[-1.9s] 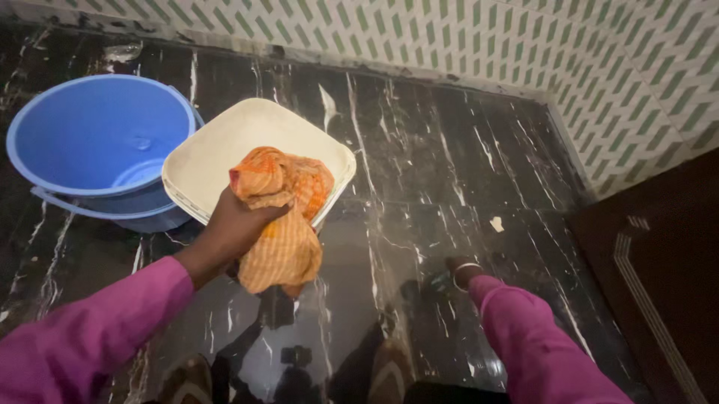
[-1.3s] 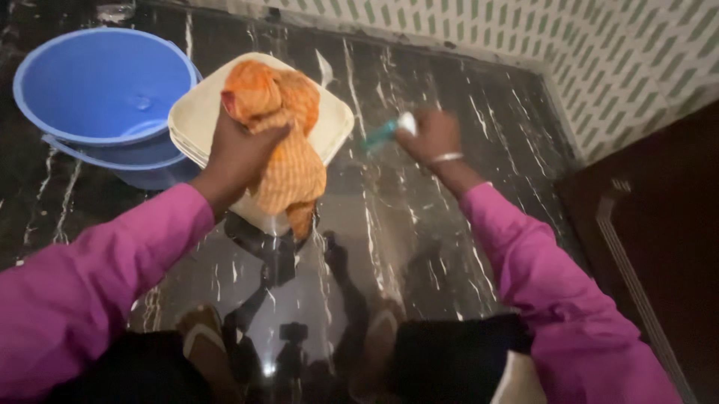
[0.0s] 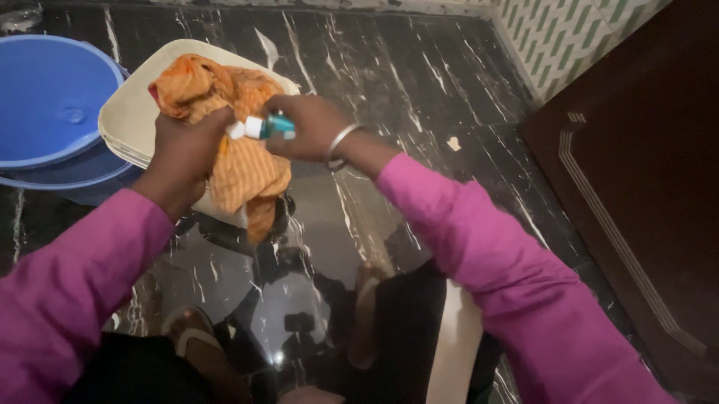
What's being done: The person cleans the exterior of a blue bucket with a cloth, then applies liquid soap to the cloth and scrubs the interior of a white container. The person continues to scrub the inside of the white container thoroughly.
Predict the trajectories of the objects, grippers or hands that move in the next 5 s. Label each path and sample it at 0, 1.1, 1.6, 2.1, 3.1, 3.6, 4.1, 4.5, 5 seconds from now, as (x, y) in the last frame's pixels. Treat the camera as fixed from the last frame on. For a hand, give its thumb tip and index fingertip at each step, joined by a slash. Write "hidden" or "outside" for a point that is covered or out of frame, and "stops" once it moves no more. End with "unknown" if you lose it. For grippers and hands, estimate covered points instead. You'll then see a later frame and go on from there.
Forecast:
orange striped cloth: (234, 140) (241, 130) (244, 133) (245, 131) (235, 120) (259, 158) (231, 108) (232, 118) (227, 116)
teal liquid soap bottle: (275, 127) (288, 35) (270, 43) (268, 41) (271, 102) (231, 104) (292, 31) (268, 36) (275, 39)
left hand: (229, 114)/(221, 96) (236, 112)/(234, 89) (237, 115)/(238, 92) (238, 113)/(238, 88) (228, 98)/(204, 82) (228, 91)/(259, 85) (201, 79)/(229, 73) (209, 87)/(228, 71) (209, 91)/(229, 83)
right hand: (271, 146)/(266, 110) (301, 33)/outside (288, 44)/outside (286, 45)/outside (288, 72)/(264, 88) (268, 78)/(245, 88) (313, 30)/outside (285, 44)/outside (291, 39)/outside

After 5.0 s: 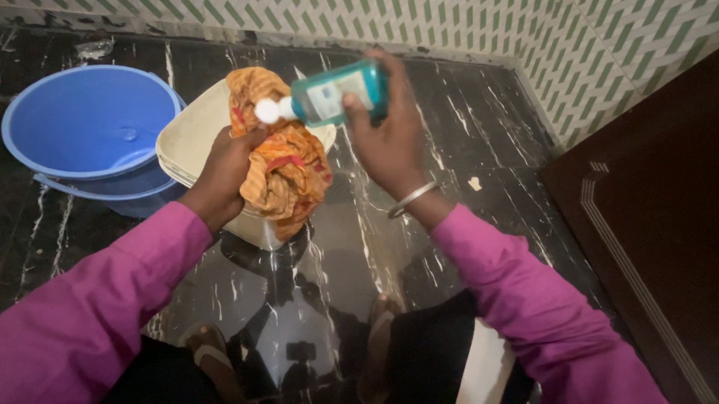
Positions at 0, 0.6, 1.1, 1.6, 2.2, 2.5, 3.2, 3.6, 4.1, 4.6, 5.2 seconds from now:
orange striped cloth: (279, 151) (276, 154) (270, 146) (263, 148) (267, 148) (264, 143) (261, 146) (262, 128) (283, 120) (330, 131) (314, 161)
teal liquid soap bottle: (336, 94) (372, 148) (433, 175) (454, 236) (449, 238) stops
white square plastic container: (243, 150) (243, 150) (243, 150) (243, 150) (243, 150) (243, 150) (243, 150) (243, 150) (243, 150) (255, 155) (275, 171)
left hand: (267, 130)/(284, 123) (263, 132)/(278, 125) (250, 124)/(256, 122) (241, 127)/(253, 128) (247, 124)/(256, 122) (245, 119)/(254, 115) (239, 118)/(250, 115) (237, 99)/(242, 90) (268, 102)/(261, 94) (286, 203)/(271, 175) (308, 233)/(311, 220)
right hand: (346, 93)/(369, 48) (370, 169)/(367, 152) (423, 193)/(431, 178) (441, 234)/(461, 226) (431, 238)/(454, 234) (429, 236)/(457, 225) (437, 238)/(460, 227) (465, 224)/(480, 216) (320, 123)/(291, 138) (333, 130)/(339, 103) (321, 180)/(305, 153)

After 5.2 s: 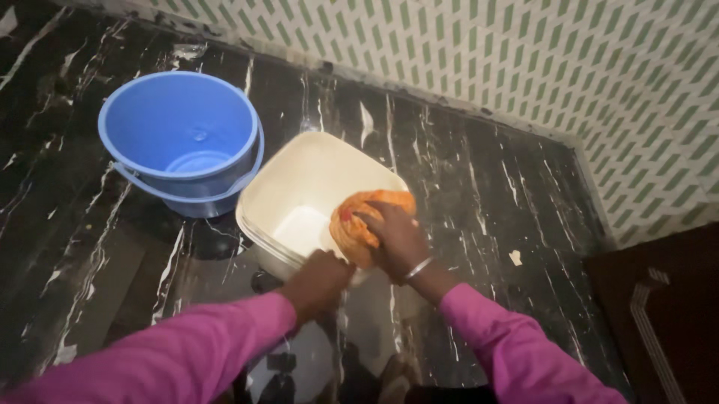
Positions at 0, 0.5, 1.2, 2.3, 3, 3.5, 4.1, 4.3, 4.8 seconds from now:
orange striped cloth: (365, 221) (372, 225) (301, 195) (363, 196) (406, 243) (331, 253) (375, 246) (362, 261) (350, 275)
white square plastic container: (319, 208) (336, 228) (336, 212) (356, 230) (353, 225) (359, 228) stops
left hand: (340, 287)/(346, 275) (307, 195)/(277, 159) (272, 191)/(267, 192) (324, 174)/(310, 182) (327, 176)/(314, 182) stops
right hand: (367, 241)/(358, 212) (367, 250)/(357, 219) (310, 196)/(322, 180) (363, 200)/(363, 194) (375, 238)/(379, 235) (334, 258)/(341, 258) (369, 240)/(375, 239) (353, 260)/(353, 257) (348, 283)/(355, 281)

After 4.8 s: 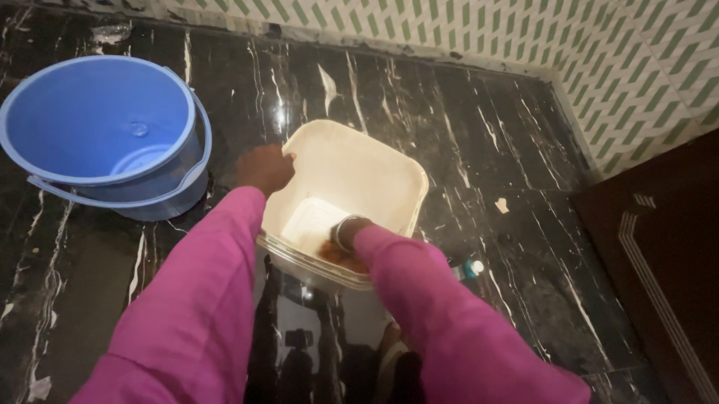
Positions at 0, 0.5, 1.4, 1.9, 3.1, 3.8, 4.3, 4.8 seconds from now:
orange striped cloth: (335, 251) (333, 246) (324, 196) (338, 224) (305, 221) (349, 223) (350, 238) (346, 227)
white square plastic container: (342, 203) (346, 198) (346, 198) (362, 188) (371, 194) (375, 194) (364, 190) (366, 192)
left hand: (293, 156)/(281, 158) (294, 155)/(281, 161) (297, 152)/(282, 158) (323, 136)/(300, 136) (334, 144)/(321, 138) (332, 142)/(316, 139) (317, 141)/(301, 140) (322, 141)/(306, 143)
right hand: (334, 260)/(341, 256) (340, 252)/(340, 243) (335, 202)/(329, 189) (334, 232)/(334, 215) (301, 205)/(302, 200) (342, 231)/(342, 216) (361, 233)/(357, 225) (343, 237)/(339, 223)

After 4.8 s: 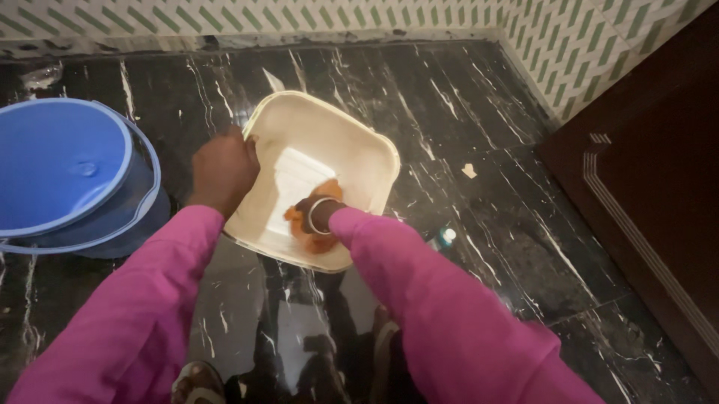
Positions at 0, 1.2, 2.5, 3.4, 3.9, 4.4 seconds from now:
orange striped cloth: (311, 220) (287, 220) (327, 197) (338, 196) (344, 246) (338, 233)
white square plastic container: (312, 181) (328, 194) (330, 193) (324, 191) (343, 207) (333, 198)
left hand: (254, 139)/(240, 144) (282, 145)/(267, 143) (283, 145)/(269, 145) (275, 148)/(260, 151) (308, 156)/(294, 151) (288, 148)/(273, 148)
right hand: (309, 230)/(305, 217) (293, 217)/(289, 196) (337, 212)/(331, 194) (331, 202)/(330, 191) (333, 234)/(336, 224) (336, 231)/(333, 224)

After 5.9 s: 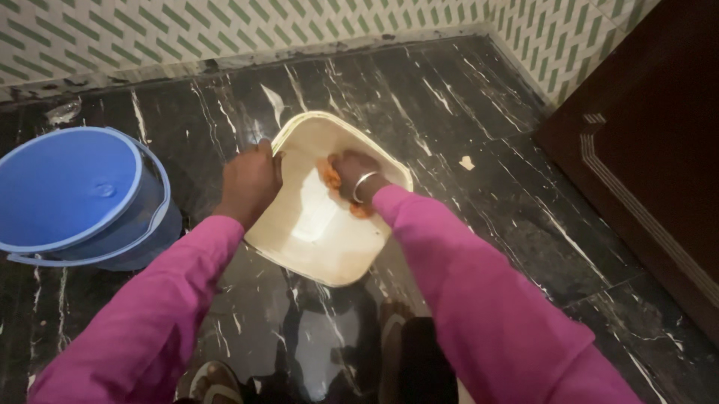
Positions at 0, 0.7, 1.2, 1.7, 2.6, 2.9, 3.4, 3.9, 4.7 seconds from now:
orange striped cloth: (337, 180) (342, 248) (345, 213) (333, 249) (295, 239) (329, 237) (276, 227) (335, 241) (318, 256)
left hand: (281, 156)/(267, 158) (274, 159)/(259, 161) (267, 159)/(255, 160) (268, 160)/(255, 161) (262, 160)/(251, 159) (262, 163)/(251, 163) (265, 162)/(253, 163) stops
right hand: (343, 190)/(332, 171) (331, 236)/(332, 229) (340, 213)/(339, 201) (319, 238)/(327, 230) (297, 234)/(304, 227) (335, 225)/(336, 219) (266, 206)/(262, 199) (330, 232)/(333, 229) (320, 244)/(319, 241)

